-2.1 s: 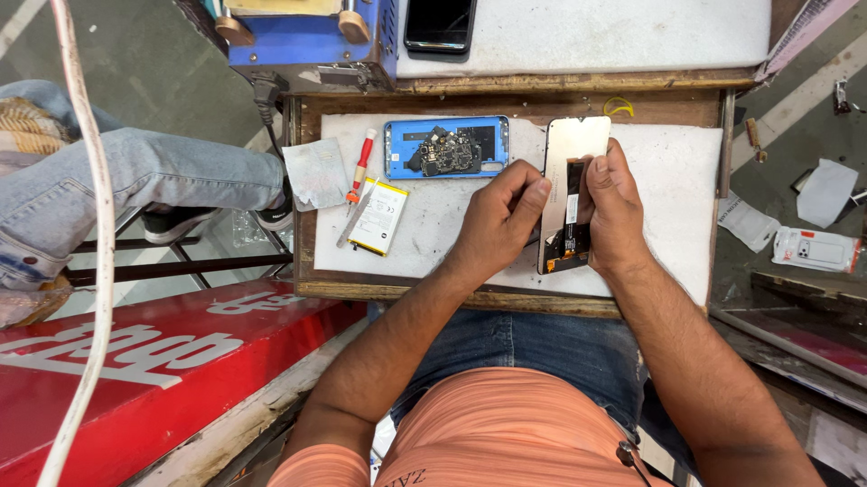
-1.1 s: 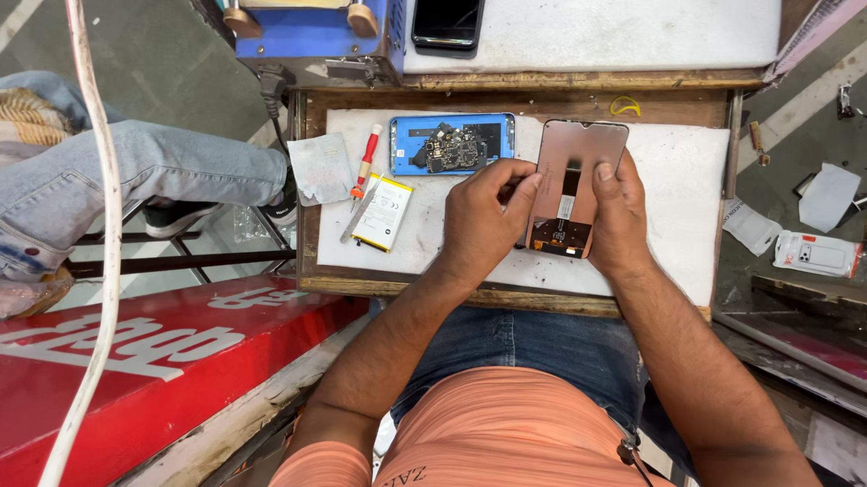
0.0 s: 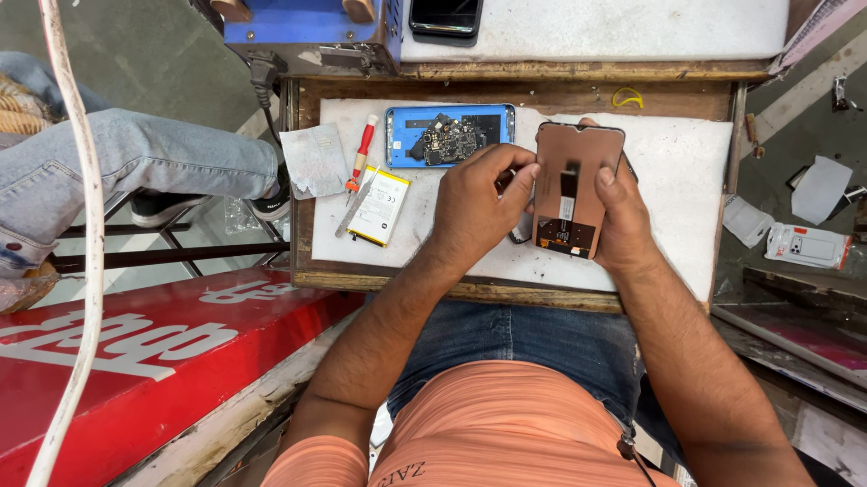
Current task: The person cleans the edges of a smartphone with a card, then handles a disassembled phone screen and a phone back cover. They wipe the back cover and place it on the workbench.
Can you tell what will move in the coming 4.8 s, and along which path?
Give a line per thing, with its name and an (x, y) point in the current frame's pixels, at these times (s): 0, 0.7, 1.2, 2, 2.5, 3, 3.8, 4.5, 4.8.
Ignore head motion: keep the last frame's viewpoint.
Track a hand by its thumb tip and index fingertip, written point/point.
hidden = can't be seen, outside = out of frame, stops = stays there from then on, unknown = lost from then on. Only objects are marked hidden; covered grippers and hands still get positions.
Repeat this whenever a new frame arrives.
copper-backed phone screen with flex cable: (574, 189) (573, 191) (560, 199) (580, 190) (566, 193) (592, 187) (590, 192) (584, 195) (579, 191)
left hand: (535, 171)/(531, 168) (522, 169)/(514, 172) (519, 180)/(508, 185) (533, 171)/(533, 163) (527, 171)/(519, 172) (529, 172)/(526, 174) (529, 172)/(517, 175) (547, 169)/(551, 154) (540, 163)/(538, 148)
right hand: (605, 173)/(583, 126) (601, 170)/(579, 123) (580, 194)/(552, 157) (605, 172)/(582, 125) (589, 187)/(565, 141) (628, 161)/(573, 128) (619, 180)/(575, 139) (621, 165)/(586, 149) (618, 167)/(597, 125)

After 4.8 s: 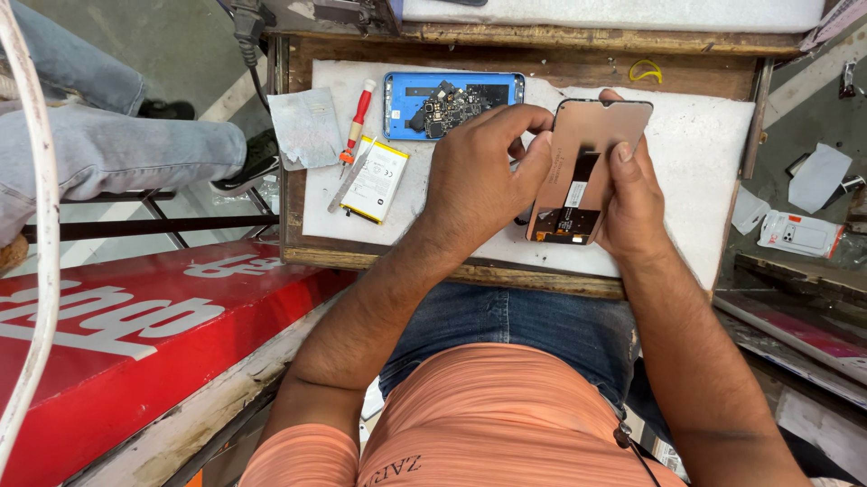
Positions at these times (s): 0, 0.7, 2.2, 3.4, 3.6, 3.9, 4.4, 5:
copper-backed phone screen with flex cable: (587, 170) (592, 170) (605, 169) (596, 173) (594, 173) (600, 170) (619, 160) (614, 169)
left hand: (548, 139)/(547, 122) (543, 131)/(536, 125) (553, 174)/(550, 150) (547, 164)/(541, 158) (545, 165)/(539, 156) (527, 159)/(522, 159) (548, 172)/(543, 159) (543, 169)/(538, 165)
right hand: (629, 146)/(607, 101) (626, 167)/(610, 106) (653, 144)/(603, 127) (618, 180)/(604, 130) (616, 181)/(603, 132) (630, 168)/(605, 142) (662, 150)/(629, 126) (649, 163)/(626, 138)

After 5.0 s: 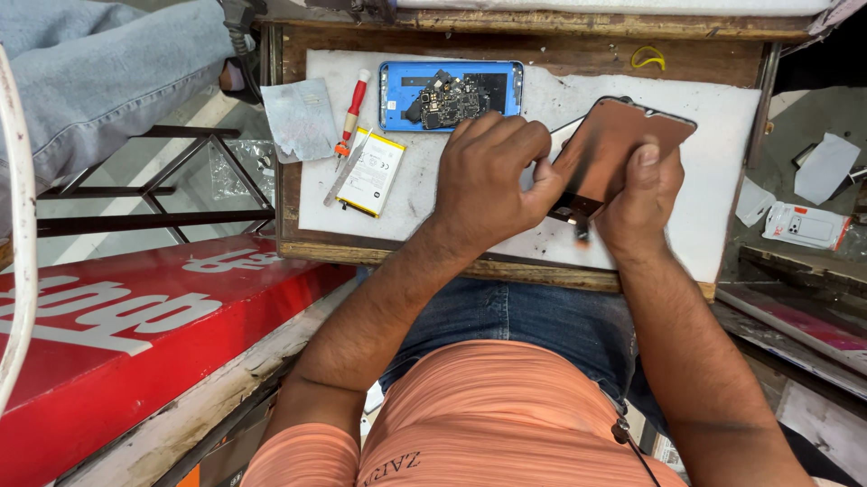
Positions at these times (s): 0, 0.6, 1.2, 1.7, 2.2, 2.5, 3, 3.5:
copper-backed phone screen with flex cable: (615, 160) (621, 127) (520, 117) (542, 161) (542, 170) (537, 168) (535, 175) (549, 175)
left hand: (542, 161)/(537, 156) (555, 189)/(547, 177) (537, 113)/(534, 92) (559, 167)/(566, 144) (558, 174)/(564, 143) (554, 172)/(561, 138) (551, 177)/(562, 142) (567, 178)/(576, 154)
right hand: (650, 154)/(628, 128) (670, 120)/(649, 95) (592, 151)/(557, 149) (594, 133)/(580, 127) (590, 149)/(580, 133) (588, 156)/(578, 127) (577, 164)/(570, 132) (601, 136)/(588, 143)

